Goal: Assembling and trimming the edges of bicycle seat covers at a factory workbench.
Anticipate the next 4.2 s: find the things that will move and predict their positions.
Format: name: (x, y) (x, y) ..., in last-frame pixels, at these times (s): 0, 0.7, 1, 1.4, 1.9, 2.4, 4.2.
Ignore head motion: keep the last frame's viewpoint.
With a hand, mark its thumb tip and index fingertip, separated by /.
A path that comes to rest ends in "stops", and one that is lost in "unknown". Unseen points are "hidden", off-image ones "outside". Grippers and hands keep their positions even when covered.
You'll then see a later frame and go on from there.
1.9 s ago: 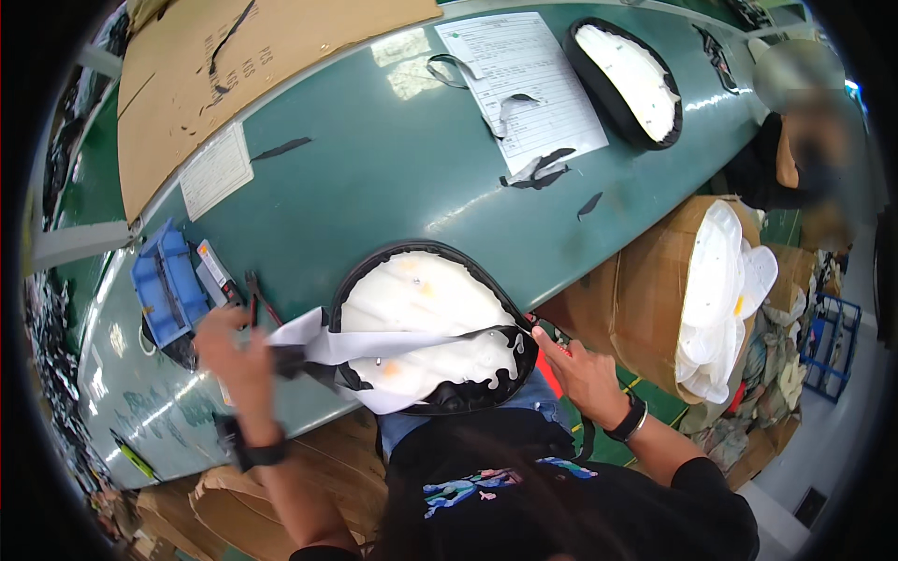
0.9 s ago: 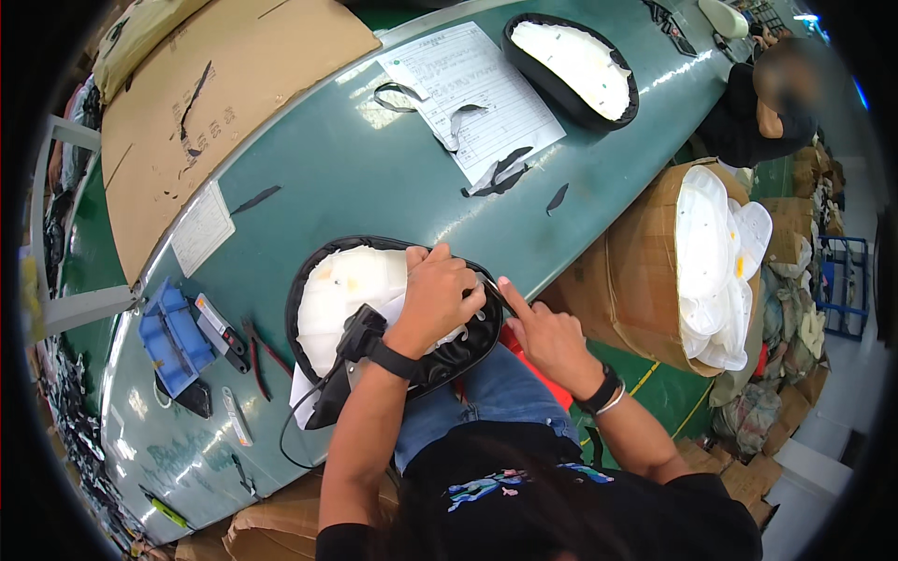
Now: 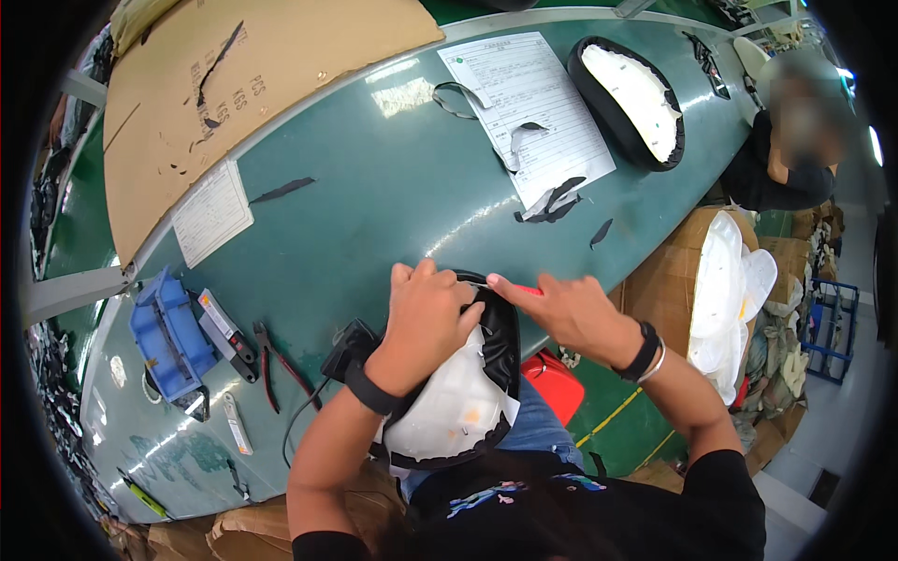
red utility knife: (516, 289) (513, 357) (516, 316) (494, 288) (495, 320) (525, 397) (482, 24)
black bicycle seat with white base: (449, 373) (427, 368) (437, 367) (426, 361) (423, 365) (385, 349) hidden
black and white cover trim strip: hidden (411, 294) (447, 313) (411, 323) (366, 417) (323, 365) hidden
left hand: (464, 297)/(449, 302) (452, 289)/(427, 303) (441, 344)/(417, 357) (423, 325)/(402, 342) (439, 289)/(424, 295) (276, 348)/(285, 344) (298, 499)/(297, 475)
right hand: (533, 310)/(495, 280) (520, 382)/(515, 329) (540, 332)/(509, 293) (518, 307)/(457, 274) (509, 349)/(491, 289) (527, 427)/(529, 381) (461, 20)/(460, 27)

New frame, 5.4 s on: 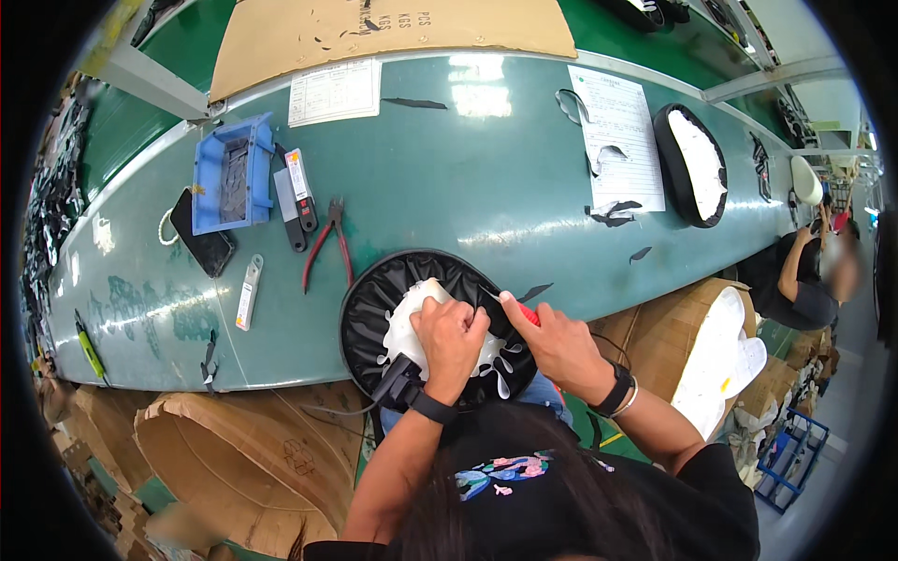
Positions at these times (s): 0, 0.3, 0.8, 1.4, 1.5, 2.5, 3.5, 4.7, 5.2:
red utility knife: (522, 311) (533, 326) (551, 339) (540, 307) (536, 302) (525, 349) (537, 282) (579, 348) (570, 333)
black bicycle seat with white base: (435, 334) (432, 331) (439, 336) (432, 323) (428, 324) (426, 306) (480, 332) (491, 316) (477, 312)
black and white cover trim strip: hidden hidden hidden hidden hidden (517, 296) (450, 338) (505, 349) (489, 347)
left hand: (483, 312)/(467, 328) (477, 310)/(465, 318) (490, 337)/(465, 330) (511, 277)/(494, 280) (510, 278)/(494, 277) (545, 280)/(521, 284) (404, 303)/(391, 278) (484, 352)/(476, 355) (535, 314)/(518, 311)
right hand: (536, 339)/(510, 294) (548, 354)/(523, 308) (557, 358)/(536, 321) (549, 342)/(546, 301) (549, 333)/(543, 292) (512, 361)/(543, 323) (524, 294)/(533, 271) (579, 371)/(567, 332) (567, 354)/(560, 316)

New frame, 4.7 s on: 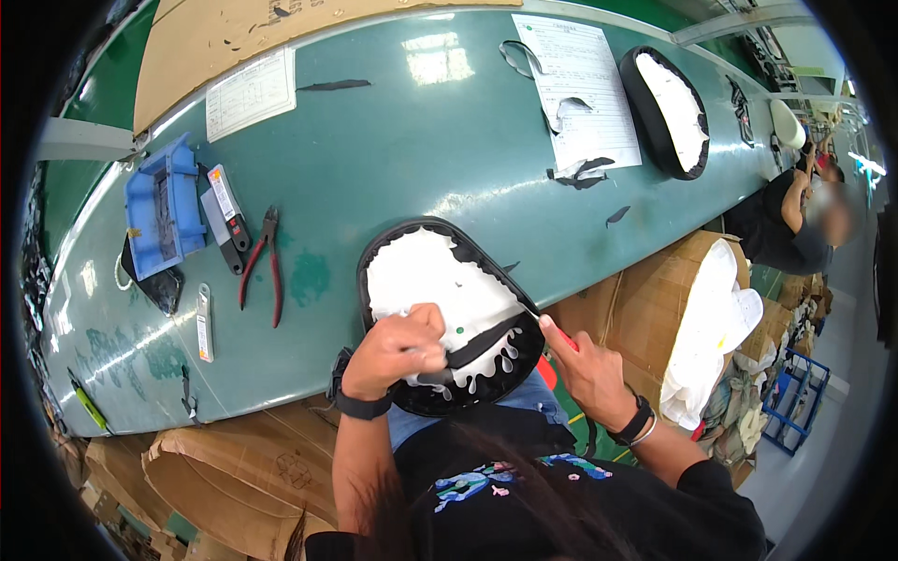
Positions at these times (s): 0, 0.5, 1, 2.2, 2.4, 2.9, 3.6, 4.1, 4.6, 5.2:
red utility knife: (558, 334) (547, 318) (531, 277) (526, 294) (492, 231) (543, 265) (512, 343) (508, 254) (531, 329) (508, 257)
black bicycle seat with white base: (449, 317) (435, 311) (421, 298) (435, 294) (461, 309) (445, 281) (436, 309) (432, 313) (432, 319) (403, 309)
black and white cover trim strip: (470, 351) (455, 347) hidden (407, 291) (418, 299) (424, 246) (313, 305) (353, 270) (356, 285) (303, 382)
left hand: (445, 360)/(439, 362) (502, 305)/(482, 304) (505, 263)/(490, 256) (442, 199)/(416, 212) (424, 226)/(409, 240) (401, 227)/(360, 233) (173, 286)/(193, 273) (483, 304)/(475, 287) (455, 317)/(433, 329) (335, 442)/(323, 433)
right hand: (561, 358)/(543, 319) (546, 341)/(533, 301) (545, 309)/(534, 264) (534, 328)/(530, 282) (532, 260)/(498, 229) (557, 295)/(520, 251) (511, 376)/(523, 330) (494, 303)/(511, 232) (532, 350)/(516, 310) (475, 277)/(474, 245)

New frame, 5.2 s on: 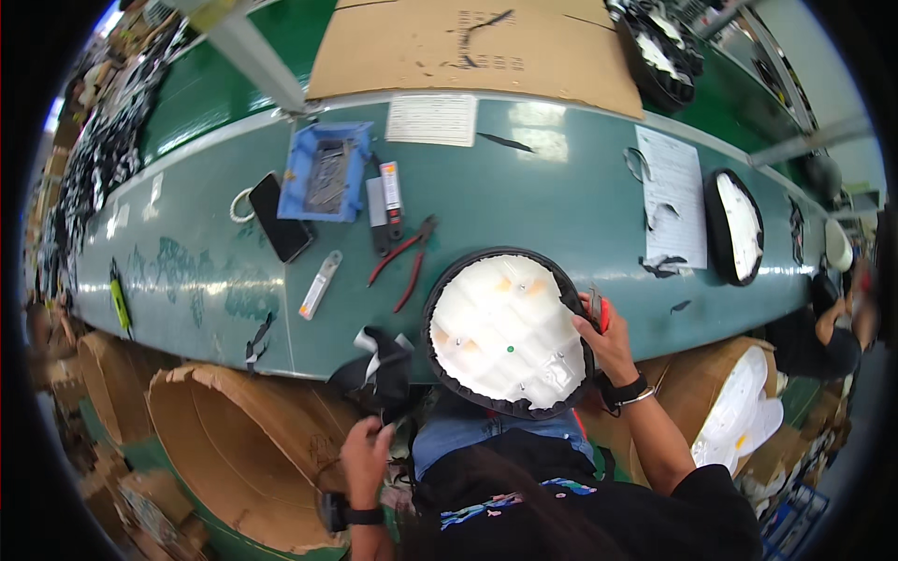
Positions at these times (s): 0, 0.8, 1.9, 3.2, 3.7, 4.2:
red utility knife: (600, 311) (663, 108) (599, 337) (594, 340) (598, 354) (588, 342)
black bicycle seat with white base: (657, 63) (658, 53) (540, 339) (542, 332) (555, 315) (549, 316)
left hand: (390, 434)/(379, 424) (291, 422)/(306, 423) (437, 356)/(426, 346) (552, 328)/(547, 322) (565, 350)/(547, 343) (562, 336)/(561, 320)
right hand: (572, 320)/(576, 297) (652, 93)/(656, 91) (583, 351)/(599, 324) (600, 363)/(581, 321) (602, 377)/(594, 333) (592, 373)/(596, 331)

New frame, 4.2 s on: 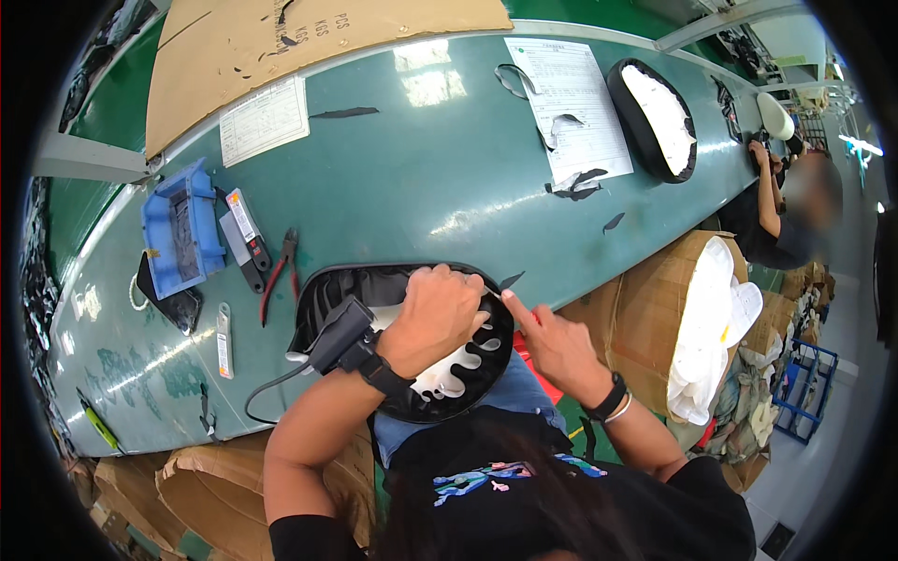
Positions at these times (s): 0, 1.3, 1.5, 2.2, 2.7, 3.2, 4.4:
red utility knife: (511, 303) (499, 269) (475, 268) (504, 280) (509, 294) (518, 313) (503, 276)
black bicycle seat with white base: (407, 341) (424, 330) (429, 339) (417, 323) (408, 300) (416, 302) (428, 349)
black and white cover trim strip: hidden (416, 298) (450, 288) (444, 283) (423, 274) (419, 255) (412, 365)
left hand: (477, 307)/(469, 290) (370, 294)/(344, 298) (447, 307)/(410, 316) (437, 300)/(412, 299) (404, 250)/(389, 260) (404, 239)/(376, 250) (490, 326)/(476, 317)
right hand: (528, 334)/(514, 289) (534, 286)/(500, 261) (520, 275)/(471, 257) (526, 302)/(489, 255) (530, 324)/(507, 276) (526, 343)/(522, 292) (512, 297)/(498, 254)

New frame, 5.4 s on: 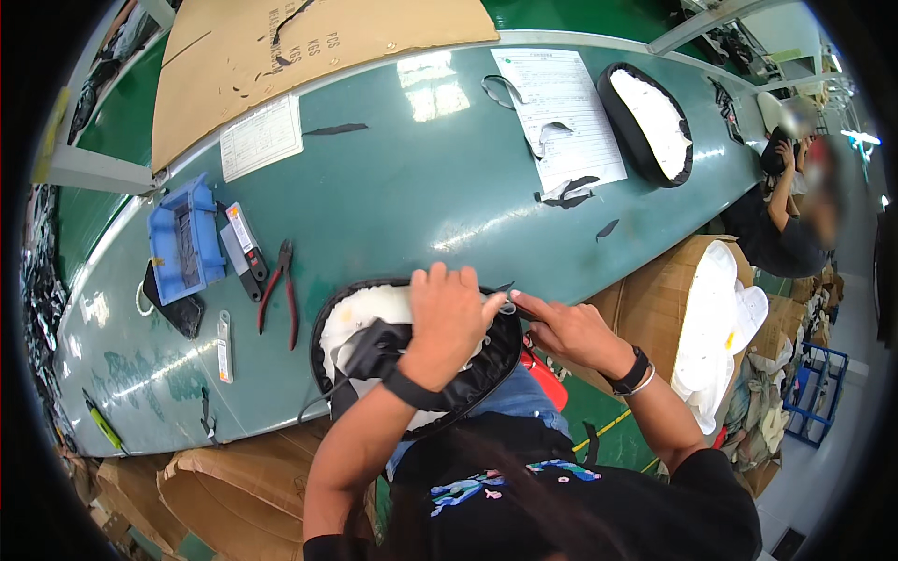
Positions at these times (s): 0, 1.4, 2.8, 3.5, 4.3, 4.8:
red utility knife: (526, 310) (500, 249) (520, 369) (397, 253) outside outside
black bicycle seat with white base: (415, 353) (423, 325) (429, 310) (278, 410) hidden hidden
black and white cover trim strip: (407, 358) (399, 382) (312, 387) (383, 436) hidden hidden
left hand: (490, 300)/(473, 293) (463, 271)/(439, 264) (181, 376)/(212, 378) (300, 453)/(278, 445) (264, 351)/(278, 339) (407, 139)/(382, 133)
right hand: (538, 327)/(520, 290) (528, 256)/(491, 231) (528, 392)/(530, 349) (396, 288)/(393, 220) outside (544, 4)/outside

